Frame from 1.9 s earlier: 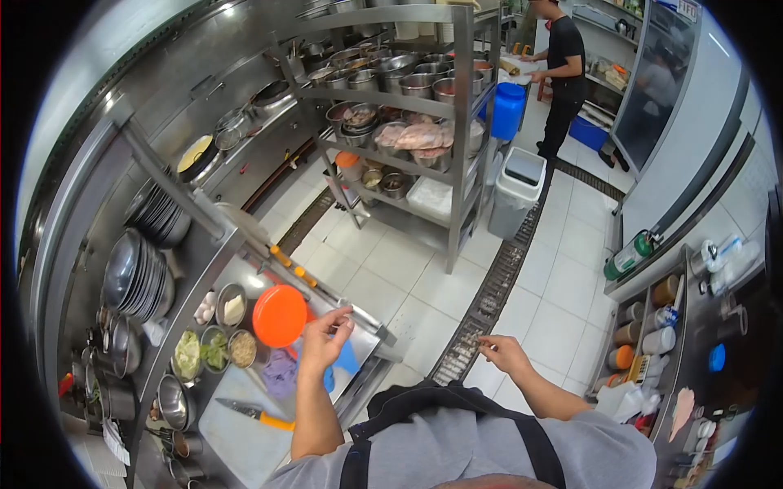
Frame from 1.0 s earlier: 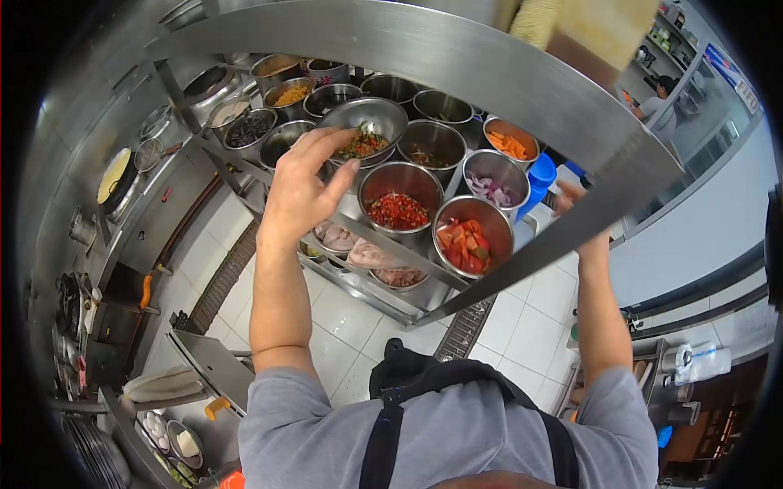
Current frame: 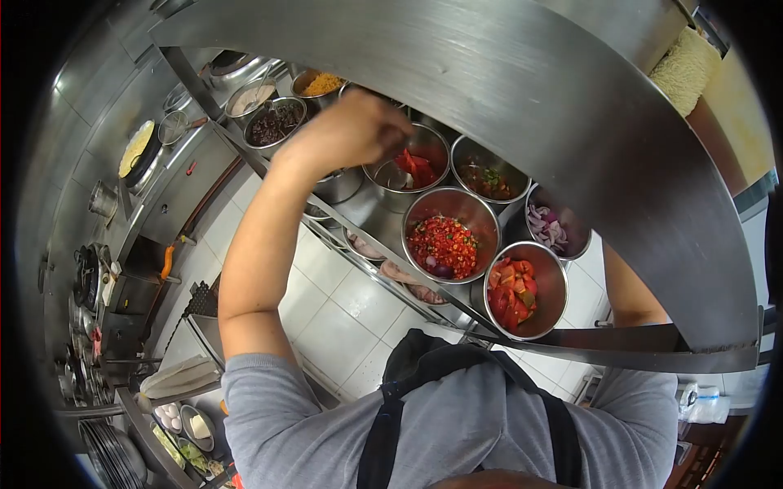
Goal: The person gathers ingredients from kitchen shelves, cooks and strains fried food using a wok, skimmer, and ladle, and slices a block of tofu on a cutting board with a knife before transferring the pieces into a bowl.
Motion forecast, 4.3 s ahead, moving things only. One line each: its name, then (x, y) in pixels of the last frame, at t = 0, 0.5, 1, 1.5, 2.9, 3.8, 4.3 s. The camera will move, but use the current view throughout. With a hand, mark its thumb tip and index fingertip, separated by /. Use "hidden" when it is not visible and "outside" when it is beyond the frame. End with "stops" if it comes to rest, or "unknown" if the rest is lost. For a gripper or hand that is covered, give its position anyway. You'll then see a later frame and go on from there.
shallow steel bowl of chopped chilies: (471, 152) (519, 162) (499, 155) (499, 155) (499, 155) hidden hidden
steel container of red pepper strips: (409, 160) (409, 160) (399, 146) (410, 167) hidden hidden hidden
handful of red pepper strips: (416, 166) (416, 166) (416, 129) (412, 173) (336, 417) (172, 454) (172, 454)
left hand: (392, 133)/(406, 125) (379, 125)/(378, 112) (351, 136)/(340, 123) (397, 161)/(410, 152) (336, 451)/(329, 443) (161, 461)/(154, 458) outside
right hand: (540, 166)/(543, 143) (547, 189)/(553, 166) (557, 209)/(565, 181) (605, 267)/(610, 251) (478, 392)/(477, 385) outside/(398, 487) outside

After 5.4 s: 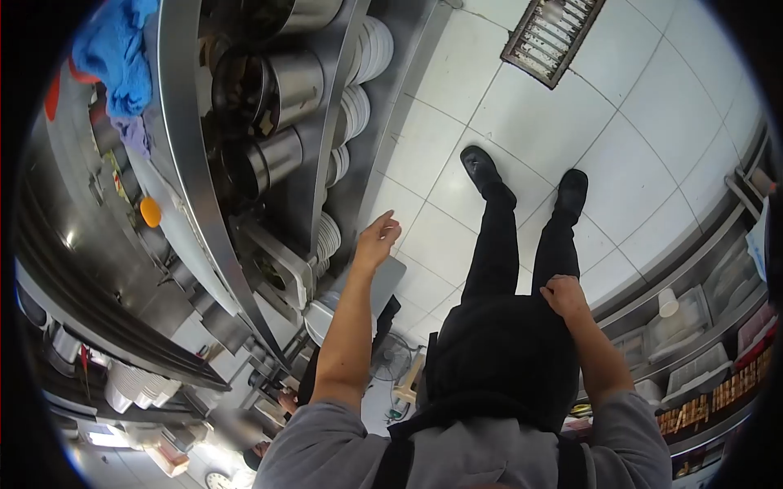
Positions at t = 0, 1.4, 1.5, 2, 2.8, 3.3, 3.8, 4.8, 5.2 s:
left hand: (399, 228)/(393, 212) (385, 456)/(384, 432) (424, 327)/(423, 314) outside unknown
right hand: (542, 288)/(549, 290) (767, 215)/(763, 202) unknown

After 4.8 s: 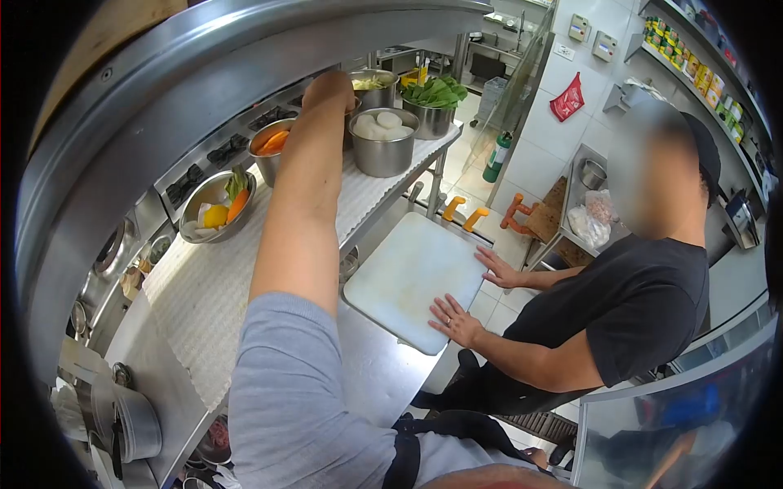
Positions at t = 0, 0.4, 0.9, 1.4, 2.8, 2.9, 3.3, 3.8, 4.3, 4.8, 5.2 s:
handful of shredded carrot: hidden hidden (334, 99) (311, 95) hidden hidden hidden hidden hidden hidden hidden
left hand: (345, 109)/(337, 100) (353, 110)/(336, 100) (335, 92)/(323, 89) (306, 73)/(299, 72) unknown
right hand: (522, 451)/(523, 453) (517, 434)/(517, 435) (521, 458)/(520, 458) (517, 441)/(515, 443) unknown

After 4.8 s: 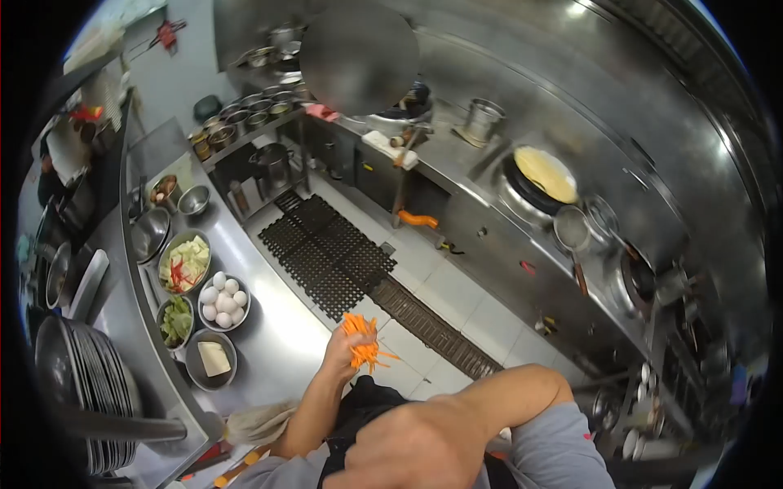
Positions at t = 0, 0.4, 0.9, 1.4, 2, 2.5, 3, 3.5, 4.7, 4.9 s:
handful of shredded carrot: (363, 341) (272, 261) (181, 262) stops
wire mesh strainer: (401, 98) (401, 98) (401, 98) (401, 98) (399, 98) (403, 89) (392, 82) hidden hidden hidden
batch of fried meat strips: hidden hidden hidden (390, 100) (390, 100) (377, 80) (370, 74) (359, 66) hidden hidden
left hand: (370, 338)/(367, 329) (274, 253)/(267, 245) (172, 252)/(169, 250) (183, 196)/(174, 183) (299, 120)/(291, 117) (308, 96)/(302, 96) (312, 98)/(311, 103) (307, 89)/(301, 92) unknown
right hand: outside (420, 232)/(411, 224) (384, 202)/(381, 201) (377, 120)/(379, 121) (406, 108)/(409, 102) (394, 91)/(395, 92) (382, 87)/(384, 88) (359, 73)/(360, 71) unknown

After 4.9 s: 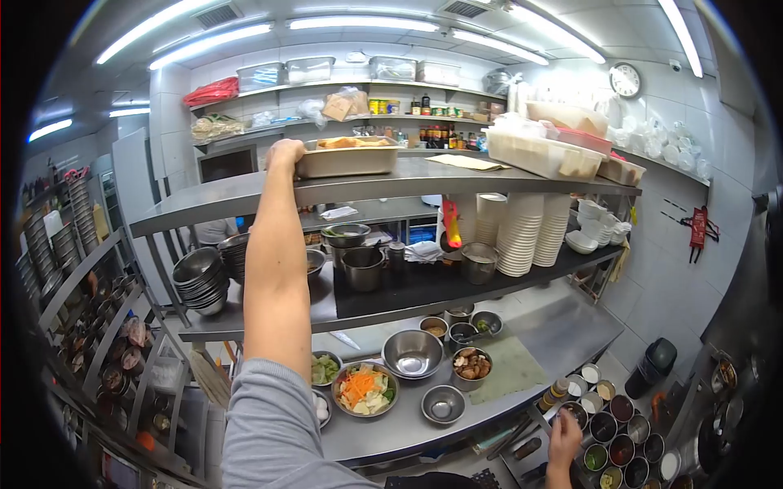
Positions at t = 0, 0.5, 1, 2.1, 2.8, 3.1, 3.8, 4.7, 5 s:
steel tray with roast chicken: (346, 156) (344, 168) (351, 169) (351, 183) (347, 172) (356, 160) hidden hidden hidden
left hand: (298, 149)/(293, 154) (266, 185)/(261, 192) (276, 170)/(267, 182) (282, 227)/(274, 233) (283, 191)/(272, 202) (304, 150)/(302, 155) (505, 445)/(508, 436) outside outside
right hand: (557, 423)/(561, 415) (387, 223)/(398, 190) (411, 190)/(420, 167) (413, 247)/(419, 221) (407, 216)/(422, 183) (437, 214)/(449, 190) unknown

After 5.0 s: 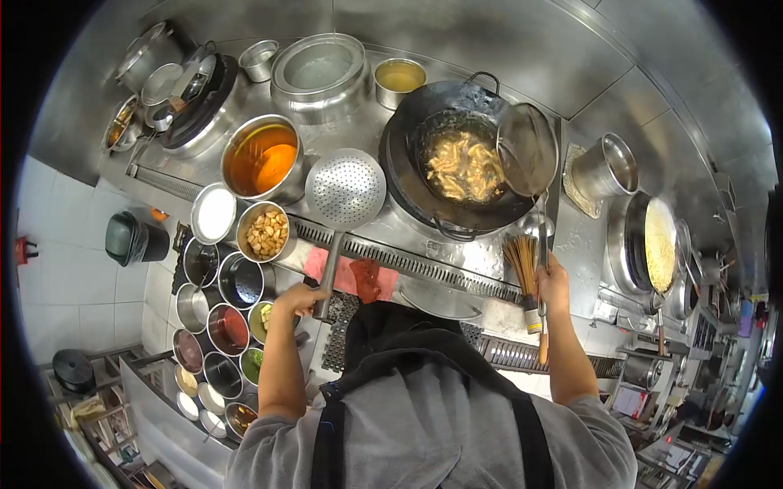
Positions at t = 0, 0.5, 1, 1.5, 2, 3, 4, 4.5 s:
wire mesh strainer: (527, 149) (460, 157) (379, 165) (512, 165) (416, 137) (519, 141) (556, 148) (632, 163)
perforated steel skimmer: (345, 188) (348, 194) (367, 202) (357, 198) (361, 201) (345, 187) stops
batch of fried meat strips: (464, 167) (427, 162) (368, 201) (356, 208) (356, 212) (340, 194) stops
left hand: (324, 299)/(315, 301) (343, 305)/(344, 294) (365, 326)/(365, 315) (359, 319)/(357, 310) (353, 322)/(352, 313) (302, 77)/(301, 78) (366, 281)/(349, 273) (377, 269)/(368, 261)
right hand: (540, 266)/(540, 251) (496, 273)/(490, 263) (486, 288)/(481, 265) (554, 265)/(549, 253) (500, 282)/(491, 262) (518, 267)/(524, 254) (576, 218)/(578, 201) (635, 224)/(631, 221)

